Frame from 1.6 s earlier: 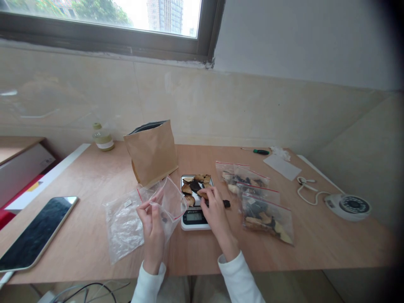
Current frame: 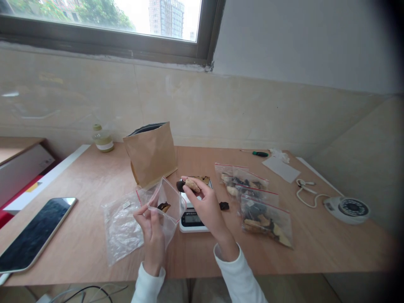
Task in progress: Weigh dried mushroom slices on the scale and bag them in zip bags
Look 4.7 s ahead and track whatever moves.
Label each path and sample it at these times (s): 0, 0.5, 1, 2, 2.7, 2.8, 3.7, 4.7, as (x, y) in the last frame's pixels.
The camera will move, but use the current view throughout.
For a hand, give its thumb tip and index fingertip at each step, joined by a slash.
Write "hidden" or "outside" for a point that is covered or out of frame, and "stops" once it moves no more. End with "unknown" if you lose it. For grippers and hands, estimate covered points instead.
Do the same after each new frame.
bunch of tan and dark mushroom slices: (188, 185) (169, 206) (162, 206) (163, 206) hidden hidden hidden hidden
bunch of dark mushroom slices: (194, 182) (192, 184) (191, 185) (197, 186) (171, 205) (168, 208) (166, 207) hidden
bunch of tan mushroom slices: (206, 180) (206, 180) (206, 180) (206, 180) (206, 180) (206, 180) (205, 178) (181, 196)
right hand: (185, 189)/(181, 182) (174, 192)/(172, 185) (186, 188)/(185, 183) (194, 190)/(191, 181) (174, 191)/(170, 179) (189, 181)/(182, 173) (205, 182)/(204, 176) (179, 200)/(182, 201)

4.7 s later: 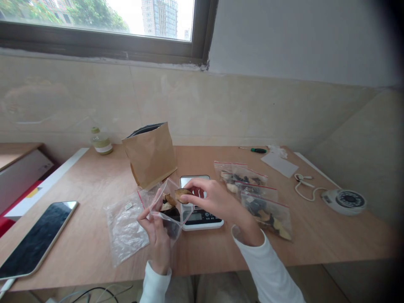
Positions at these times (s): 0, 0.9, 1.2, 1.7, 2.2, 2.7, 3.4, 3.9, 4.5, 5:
clear zip bag with red seal: (169, 212) (186, 215) (187, 221) (195, 227) (194, 225) (191, 231) (193, 225) (198, 223) (203, 221) (194, 226)
left hand: (157, 213)/(154, 208) (165, 219)/(166, 207) (166, 210)/(167, 206) (172, 216)/(171, 219) (166, 215)/(169, 214) (160, 213)/(161, 221) (164, 210)/(165, 208) (166, 212)/(169, 211) (177, 208)/(176, 208) (168, 215)/(169, 213)
right hand: (179, 199)/(182, 200) (202, 212)/(194, 197) (217, 209)/(200, 203) (225, 207)/(208, 206) (224, 205)/(212, 204) (226, 209)/(215, 208) (228, 206)/(219, 204) (231, 208)/(224, 206) (231, 205)/(226, 204) (213, 212)/(209, 209)

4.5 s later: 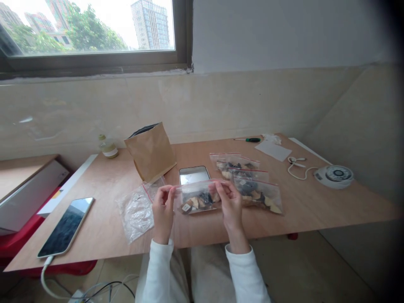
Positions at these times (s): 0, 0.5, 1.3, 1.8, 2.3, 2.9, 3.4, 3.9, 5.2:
clear zip bag with red seal: (196, 199) (188, 202) (190, 205) (189, 210) (189, 208) (189, 206) (188, 205) (189, 205) (245, 203)
left hand: (174, 190)/(174, 191) (166, 194)/(168, 195) (178, 198)/(177, 199) (182, 204)/(184, 204) (183, 203)/(185, 201) (179, 200)/(181, 200) (172, 199)/(172, 199) (177, 199)/(178, 198) (178, 198)/(186, 203)
right hand: (218, 184)/(215, 184) (203, 190)/(201, 189) (194, 199)/(192, 185) (194, 198)/(187, 207) (193, 197)/(188, 205) (196, 196)/(193, 203) (206, 195)/(201, 201) (197, 198)/(196, 199) (265, 183)/(263, 185)

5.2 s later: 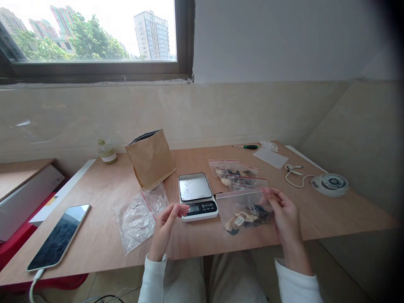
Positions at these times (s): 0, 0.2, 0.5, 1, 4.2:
clear zip bag with red seal: (245, 211) (257, 207) (254, 216) (250, 188) (249, 188)
brown paper pouch: (151, 160) (151, 160) (151, 160) (151, 160) (165, 176)
filled zip bag of mushroom slices: (258, 205) (258, 205) (258, 205) (248, 178) (244, 178)
left hand: (178, 206)/(186, 211) (159, 203)/(167, 206) (155, 202)/(162, 205) (153, 203)/(160, 205) (151, 187)/(150, 178)
right hand: (264, 191)/(262, 193) (277, 193)/(279, 193) (258, 211)/(274, 203) (235, 183)/(239, 173) (195, 176)/(189, 174)

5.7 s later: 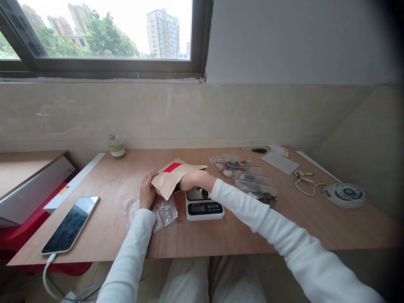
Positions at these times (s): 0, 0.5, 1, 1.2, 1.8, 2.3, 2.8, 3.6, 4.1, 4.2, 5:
brown paper pouch: (172, 178) (175, 181) (170, 176) (168, 176) (168, 174) (170, 163) stops
handful of dried mushroom slices: hidden hidden hidden (178, 178) (182, 169) (198, 166) (198, 187) (193, 182) (196, 184) stops

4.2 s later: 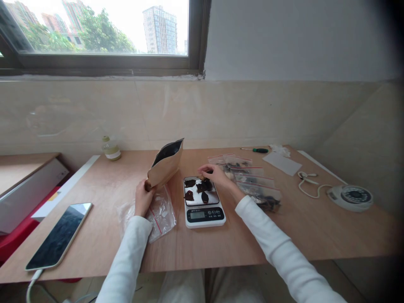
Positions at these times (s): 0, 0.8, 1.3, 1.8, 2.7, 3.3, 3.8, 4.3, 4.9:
right hand: (200, 172)/(198, 171) (204, 173)/(202, 173) (206, 176)/(206, 177) (212, 183)/(213, 184) (213, 179)/(207, 179) (200, 185)/(198, 188) (189, 196)/(182, 186) (206, 173)/(199, 162) (189, 193)/(186, 182)

